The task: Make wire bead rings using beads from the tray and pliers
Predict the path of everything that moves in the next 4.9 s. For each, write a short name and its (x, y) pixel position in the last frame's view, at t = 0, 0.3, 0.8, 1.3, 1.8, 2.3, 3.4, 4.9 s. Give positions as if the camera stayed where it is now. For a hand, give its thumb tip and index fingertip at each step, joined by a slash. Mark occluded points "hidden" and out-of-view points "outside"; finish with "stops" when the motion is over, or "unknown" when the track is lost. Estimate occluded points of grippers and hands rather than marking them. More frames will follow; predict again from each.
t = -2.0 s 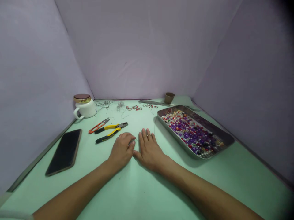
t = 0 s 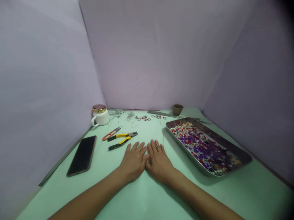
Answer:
long thin wire: (163, 138) (163, 138) (163, 138) (163, 138) (163, 138) (163, 138) (163, 138) (159, 157)

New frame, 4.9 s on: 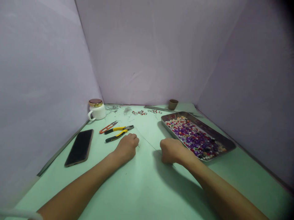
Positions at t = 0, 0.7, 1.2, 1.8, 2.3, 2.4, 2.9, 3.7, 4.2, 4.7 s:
long thin wire: (154, 147) (155, 145) (157, 153) (151, 153) (152, 153) (153, 154) (144, 149) (160, 172) (161, 173) (153, 164)
short bent wire scrap: (139, 146) (120, 118) (121, 122) stops
left hand: (135, 144)/(138, 146) (119, 119)/(121, 114) (138, 135)/(140, 135) (142, 141)/(143, 144) (142, 140)/(143, 146) stops
right hand: (170, 158)/(165, 154) (169, 155)/(167, 153) (165, 160)/(164, 163) (145, 147)/(146, 151) (146, 147)/(146, 150) (146, 147)/(146, 150) (144, 146)/(142, 147) (142, 152)/(144, 137) (142, 152)/(144, 138) (146, 134)/(152, 123)

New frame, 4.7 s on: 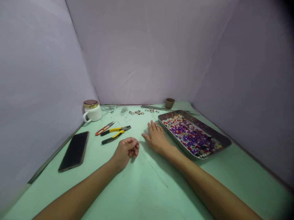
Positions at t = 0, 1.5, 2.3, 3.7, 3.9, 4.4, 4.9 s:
yellow and black pliers: (119, 131) (119, 131) (119, 131) (139, 144) (140, 144) (139, 145) (135, 139)
long thin wire: (150, 164) (152, 161) (142, 142) (165, 152) (165, 153) (153, 139) (149, 135)
left hand: (138, 141)/(137, 146) (139, 142)/(138, 146) (120, 134)/(119, 130) (131, 161)/(139, 156) (131, 162)/(140, 155) (130, 161)/(137, 156) (129, 156)/(136, 147)
right hand: (143, 134)/(149, 123) (150, 130)/(148, 131) (142, 143)/(144, 145) (153, 136)/(153, 137) (153, 136)/(154, 138) (153, 133)/(151, 138) (160, 129)/(152, 133)

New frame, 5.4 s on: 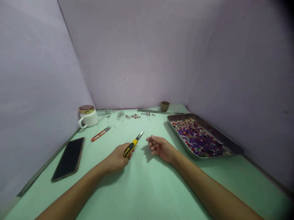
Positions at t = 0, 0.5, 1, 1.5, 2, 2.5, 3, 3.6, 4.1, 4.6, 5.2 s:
yellow and black pliers: (133, 145) (135, 149) (135, 149) (134, 147) (134, 147) (136, 149) (137, 149) (139, 149) (139, 149) (136, 154) (136, 153)
long thin wire: (147, 141) (151, 144) (151, 143) (151, 143) (151, 144) (151, 144) (152, 144) (162, 157) (153, 148) (152, 143) (152, 143)
left hand: (125, 162)/(132, 155) (125, 165)/(131, 160) (127, 168)/(136, 157) (127, 167)/(136, 154) (125, 164)/(134, 157) (129, 162)/(140, 152) (129, 163)/(142, 154) (125, 165)/(137, 144) (127, 167)/(137, 145) (128, 173)/(139, 162) (125, 175)/(140, 163)
right hand: (151, 137)/(147, 140) (149, 140)/(149, 141) (149, 140)/(148, 140) (149, 141)/(146, 137) (149, 141)/(147, 139) (149, 141)/(150, 142) (150, 142)/(148, 143) (149, 144)/(149, 145) stops

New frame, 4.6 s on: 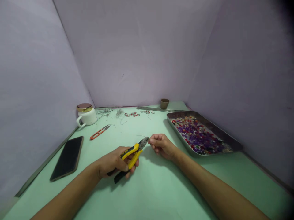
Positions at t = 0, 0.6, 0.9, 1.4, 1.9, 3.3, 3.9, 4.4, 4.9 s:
long thin wire: (152, 141) (151, 141) (151, 141) (159, 150) (150, 140) (150, 141) (150, 141) (151, 144) (150, 144)
left hand: (126, 172)/(138, 160) (124, 174)/(139, 161) (125, 172)/(137, 162) (126, 166)/(136, 143) (124, 171)/(137, 162) (125, 167)/(138, 153) (123, 172)/(137, 163) (123, 164)/(136, 143) (125, 165)/(137, 144)

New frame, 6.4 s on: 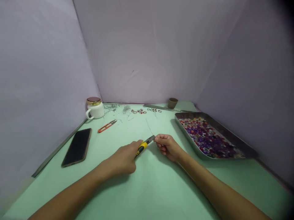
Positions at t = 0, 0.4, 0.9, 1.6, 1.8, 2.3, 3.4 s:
yellow and black pliers: (143, 145) (143, 144) (142, 147) (143, 144) (141, 144) (133, 140) (132, 142)
long thin wire: (158, 141) (156, 141) (158, 140) (157, 142) (163, 146) (149, 145) (150, 144)
left hand: (131, 162)/(144, 149) (131, 161)/(143, 142) (129, 166)/(143, 159) (130, 159)/(142, 141) (131, 161)/(144, 147) (141, 149)/(135, 143) (91, 131)/(87, 130)
right hand: (155, 140)/(156, 142) (154, 139)/(155, 140) (157, 138)/(159, 142) (153, 139)/(155, 141) (155, 136)/(155, 140) (150, 134)/(153, 133) (107, 140)/(109, 137)

